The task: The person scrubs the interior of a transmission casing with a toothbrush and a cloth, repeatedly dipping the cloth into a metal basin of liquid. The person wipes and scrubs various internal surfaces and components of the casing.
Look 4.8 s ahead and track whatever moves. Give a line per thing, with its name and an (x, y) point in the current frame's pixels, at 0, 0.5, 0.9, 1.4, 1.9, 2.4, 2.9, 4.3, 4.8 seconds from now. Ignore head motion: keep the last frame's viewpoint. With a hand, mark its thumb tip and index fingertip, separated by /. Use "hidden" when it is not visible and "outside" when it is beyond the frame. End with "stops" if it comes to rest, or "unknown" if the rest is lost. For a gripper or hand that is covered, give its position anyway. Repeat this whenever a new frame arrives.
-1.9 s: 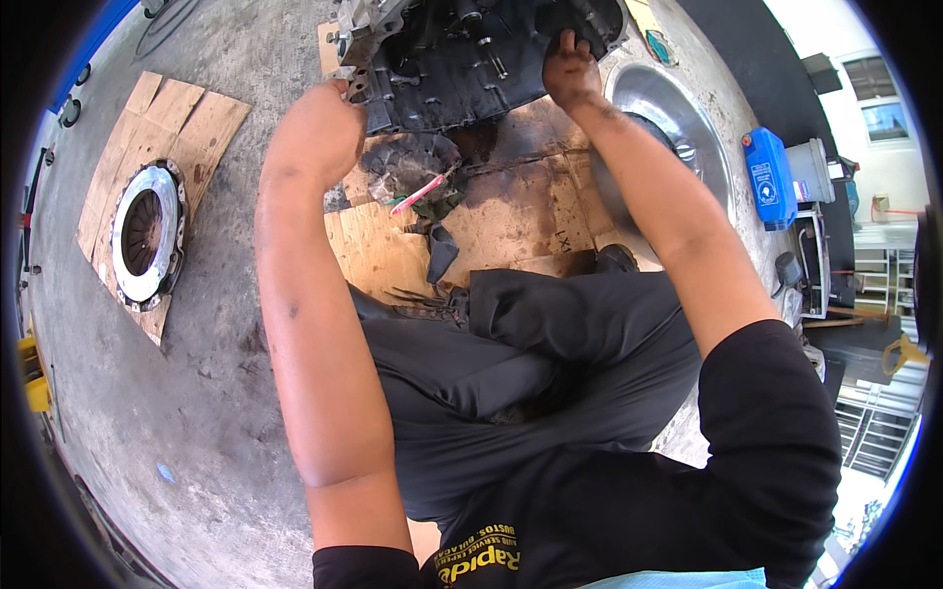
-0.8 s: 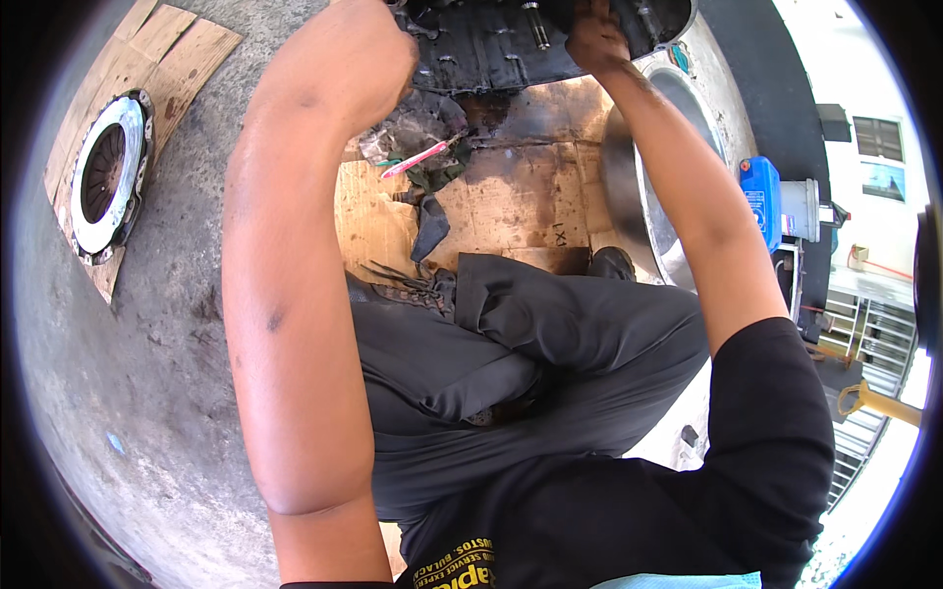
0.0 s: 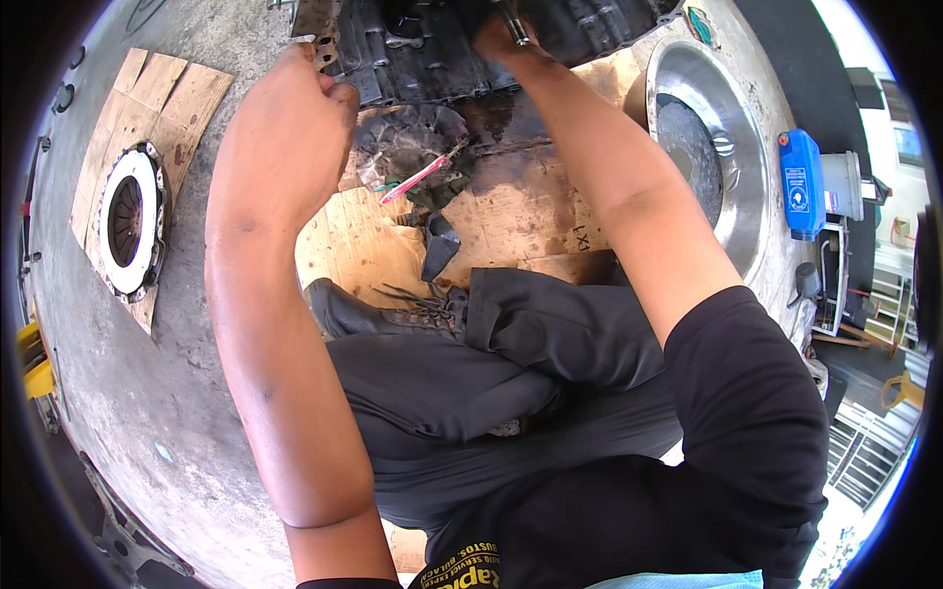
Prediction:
dark dirty sponge cloth: (474, 25) (485, 27) (437, 110) (755, 122) (744, 158) (733, 160) (706, 151) (723, 152) (704, 154)
left hand: (333, 85)/(311, 78) (332, 85)/(311, 69) (327, 85)/(301, 56) (311, 82)/(297, 55) (279, 73)/(273, 52) stops
right hand: (476, 34)/(477, 10) (500, 46)/(491, 34) (471, 113)/(456, 85) (765, 112)/(748, 103) (769, 134)/(762, 136) (759, 136)/(752, 141) (712, 143)/(721, 142) (750, 129)/(738, 126) (711, 126)/(704, 127)

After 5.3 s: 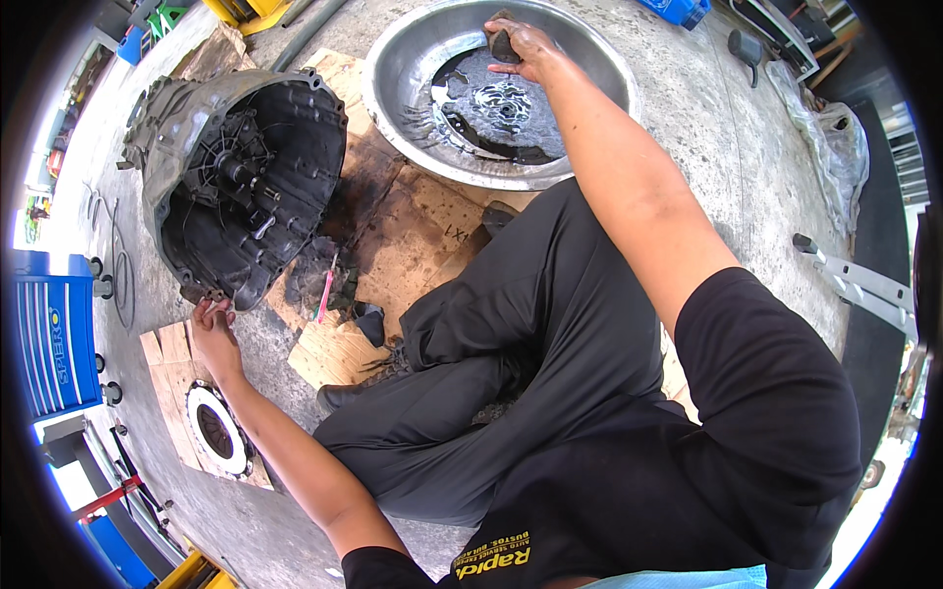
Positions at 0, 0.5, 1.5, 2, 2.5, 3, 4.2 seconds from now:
dark dirty sponge cloth: (504, 44) (503, 51) (500, 42) (503, 14) (500, 61) (509, 86) (502, 81)
right hand: (490, 23)/(494, 24) (490, 17)/(487, 23) (493, 9)/(487, 17) outside (477, 70)/(481, 65) (481, 69)/(501, 57) (475, 64)/(506, 50)

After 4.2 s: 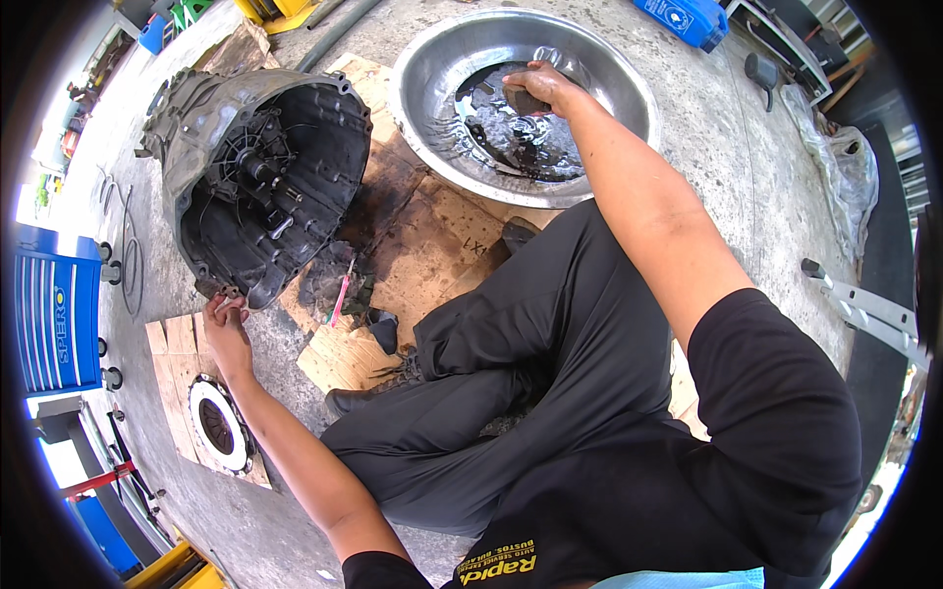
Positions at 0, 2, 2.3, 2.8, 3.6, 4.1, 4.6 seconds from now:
dark dirty sponge cloth: (526, 97) (523, 82) (500, 70) (521, 67) (531, 67) (529, 61) (529, 55)
right hand: (501, 79)/(531, 67) (505, 46)/(506, 64) (495, 71)/(506, 61) (519, 61)/(519, 51) (521, 36)/(525, 53) (529, 34)/(534, 44) (527, 25)/(532, 38)

